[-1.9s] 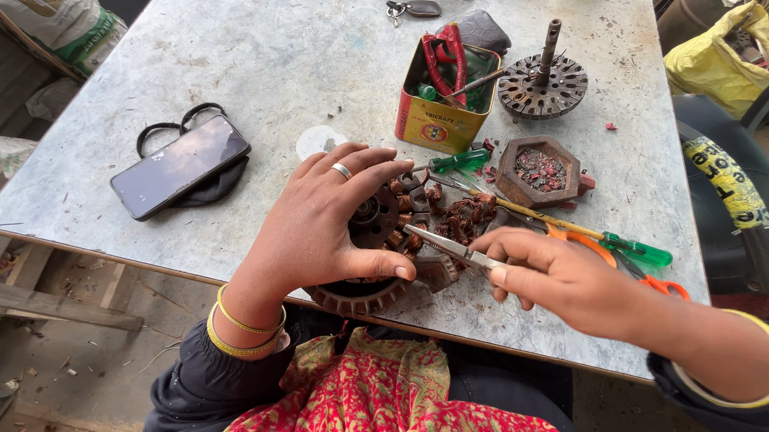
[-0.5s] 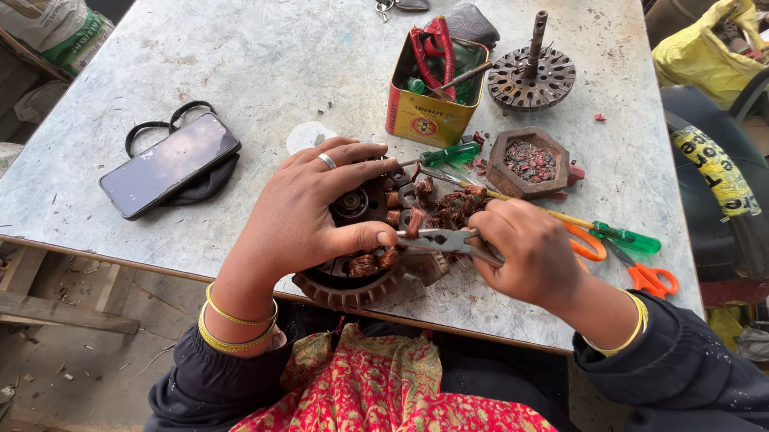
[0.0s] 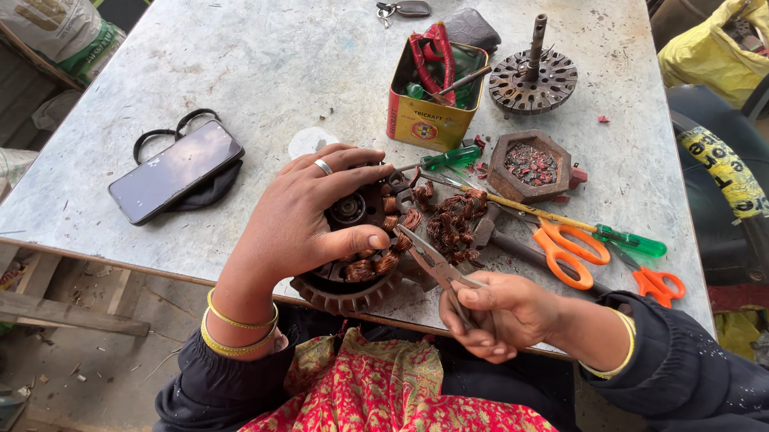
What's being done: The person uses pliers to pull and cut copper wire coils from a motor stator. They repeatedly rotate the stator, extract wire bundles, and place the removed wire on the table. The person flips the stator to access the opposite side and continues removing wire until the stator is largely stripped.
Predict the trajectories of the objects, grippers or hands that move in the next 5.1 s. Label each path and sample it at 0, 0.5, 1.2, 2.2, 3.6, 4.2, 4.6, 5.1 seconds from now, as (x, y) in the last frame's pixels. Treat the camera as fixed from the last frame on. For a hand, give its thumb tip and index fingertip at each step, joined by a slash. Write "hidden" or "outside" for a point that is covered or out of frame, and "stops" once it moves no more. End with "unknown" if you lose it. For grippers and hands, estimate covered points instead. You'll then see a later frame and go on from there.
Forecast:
metal long-nose pliers: (442, 271) (432, 287) (502, 237) (504, 192) (529, 178) (522, 210) (513, 252) (490, 283)
copper wire coil: (410, 222) (411, 225) (492, 182) (478, 169) (487, 193) stops
left hand: (389, 246)/(386, 168) (388, 246)/(388, 171) (381, 232)/(378, 174) (387, 210)/(373, 161) (387, 209)/(371, 159) (387, 208)/(355, 170) (378, 230)/(352, 185) (352, 254)/(322, 190)
right hand: (466, 292)/(466, 331) (455, 310)/(451, 352) (511, 284)/(492, 256) (535, 218)/(521, 199) (542, 208)/(549, 188) (560, 253)/(539, 230) (542, 279)/(526, 277) (540, 336)/(503, 316)

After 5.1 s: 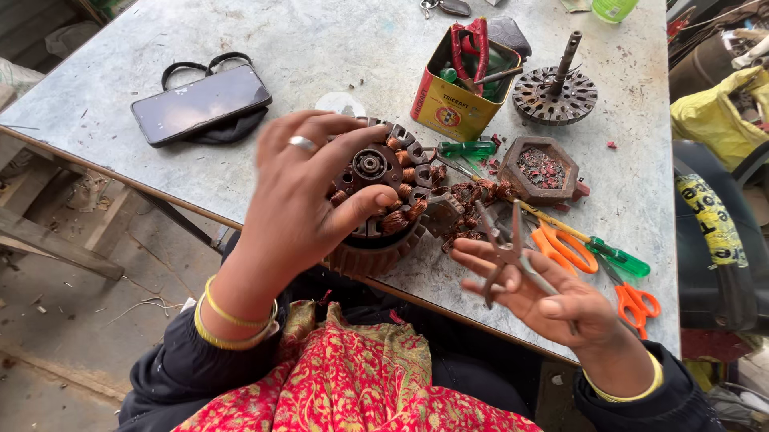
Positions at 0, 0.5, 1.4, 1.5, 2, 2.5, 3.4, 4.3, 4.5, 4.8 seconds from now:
metal long-nose pliers: (506, 256) (456, 268) (468, 260) (471, 259) (479, 260) (480, 255) (468, 253) (455, 252) (456, 250) (533, 226)
copper wire coil: (416, 210) (416, 210) (416, 210) (416, 210) (416, 210) (423, 212) (427, 206) (438, 210) (437, 210) (499, 186)
left hand: (396, 198)/(379, 135) (404, 210)/(388, 150) (404, 219)/(381, 156) (404, 219)/(382, 155) (413, 223)/(383, 156) (413, 222)/(388, 157) (414, 219)/(388, 156) (416, 215)/(396, 154) (414, 215)/(393, 156) (411, 219)/(390, 162)
right hand: (546, 305)/(512, 288) (496, 319)/(462, 299) (503, 300)/(470, 284) (503, 300)/(472, 283) (494, 290)/(462, 261) (488, 280)/(471, 270) (474, 261)/(469, 288) (476, 258)/(450, 290) (471, 261)/(451, 284) (517, 242)/(518, 239)

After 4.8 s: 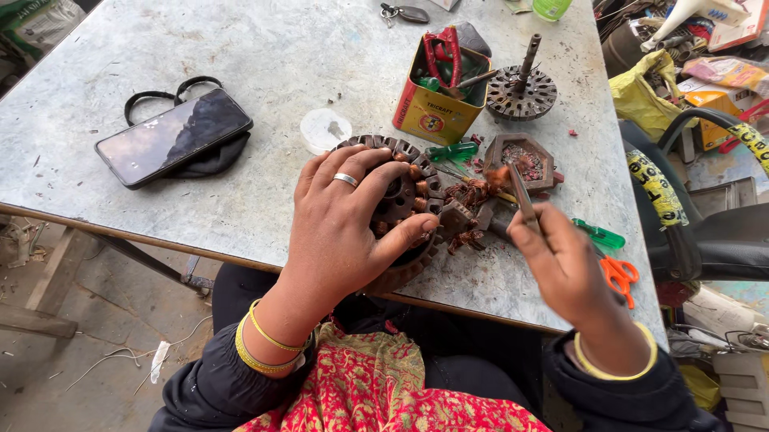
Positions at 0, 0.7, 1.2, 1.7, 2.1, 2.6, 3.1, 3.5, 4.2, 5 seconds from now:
metal long-nose pliers: (527, 212) (500, 194) (502, 197) (547, 187) (494, 275) (477, 333) (484, 323) (457, 292) (443, 287) (447, 285)
copper wire coil: (496, 179) (487, 165) (491, 186) hidden hidden hidden hidden hidden hidden hidden
left hand: (431, 220)/(403, 166) (421, 216)/(400, 164) (417, 210)/(396, 160) (419, 213)/(400, 163) (420, 209)/(392, 160) (472, 361)/(471, 324) (460, 334)/(465, 301) (424, 247)/(420, 190) (409, 233)/(416, 191) (407, 234)/(411, 201)
right hand: (516, 230)/(514, 226) (507, 216)/(517, 202) (523, 205)/(519, 183) (552, 194)/(552, 177) (498, 300)/(485, 285) (487, 354)/(474, 339) (505, 344)/(470, 340) (484, 315)/(460, 327) (487, 318)/(449, 323) (491, 319)/(453, 325)

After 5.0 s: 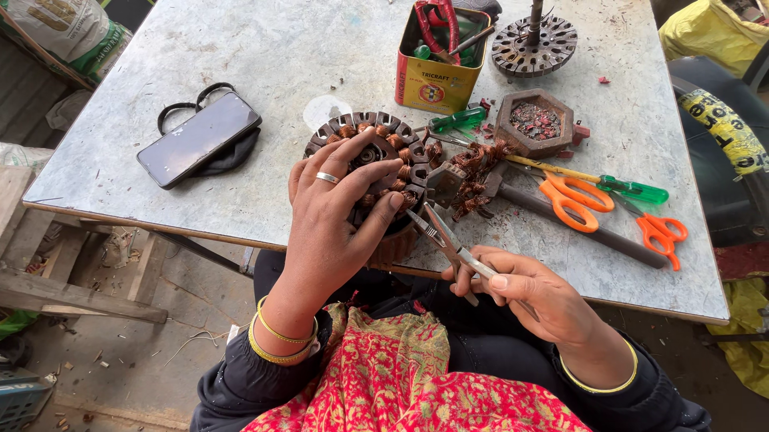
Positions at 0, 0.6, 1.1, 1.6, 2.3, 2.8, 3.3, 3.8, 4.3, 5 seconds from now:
metal long-nose pliers: (455, 252) (467, 250) (471, 247) (467, 249) (464, 244) (470, 240) (475, 242) (475, 237) (456, 238) (455, 225)
left hand: (398, 200)/(397, 167) (395, 200)/(396, 181) (403, 210)/(395, 192) (401, 209)/(393, 198) (397, 210)/(393, 196) (398, 208)/(392, 191) (398, 207)/(392, 188) (398, 205)/(390, 187) (398, 208)/(381, 146) (407, 217)/(387, 153)
right hand: (500, 283)/(465, 292) (506, 274)/(479, 292) (511, 276)/(483, 291) (505, 280)/(481, 295) (502, 270)/(480, 285) (504, 265)/(494, 286) (512, 265)/(504, 283) (513, 258)/(502, 278) (481, 257)/(473, 284) (459, 236)/(462, 262)

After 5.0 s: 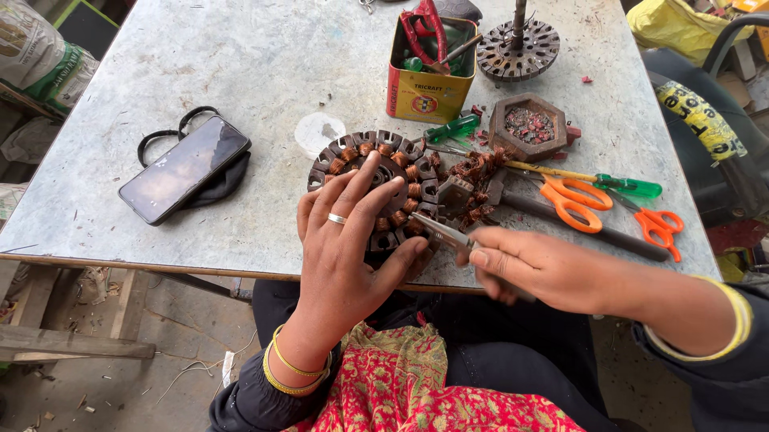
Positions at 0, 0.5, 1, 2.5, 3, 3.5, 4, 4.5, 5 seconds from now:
metal long-nose pliers: (466, 242) (452, 266) (459, 253) (506, 213) (559, 163) (609, 135) (573, 159) (565, 170) (564, 170)
round motor stator with copper windings: (373, 191) (375, 191) (378, 192) (379, 187) (383, 184) (387, 183) stops
left hand: (421, 243)/(397, 180) (425, 247)/(401, 187) (423, 250)/(404, 185) (415, 228)/(406, 191) (441, 214)/(443, 209) (525, 153)/(514, 146) (488, 128)/(496, 117) (438, 236)/(420, 95) (426, 245)/(372, 95)
right hand: (472, 255)/(475, 279) (471, 256)/(454, 297) (465, 272)/(471, 246) (517, 220)/(517, 243) (571, 169)/(554, 180) (604, 144)/(613, 137) (578, 176)/(579, 153) (561, 185)/(571, 164) (559, 180)/(568, 160)

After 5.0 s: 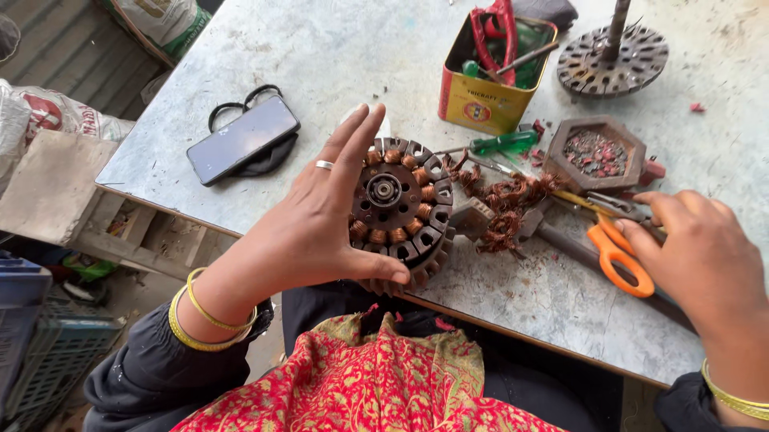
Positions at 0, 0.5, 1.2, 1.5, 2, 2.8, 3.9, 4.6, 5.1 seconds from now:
left hand: (403, 277)/(370, 107) (339, 154)/(349, 149) (341, 144)/(340, 123) (377, 285)/(378, 126) (369, 216)/(370, 121) (349, 143)/(357, 140) (353, 135)/(361, 144) (317, 90)/(327, 103) (347, 148)/(347, 141)

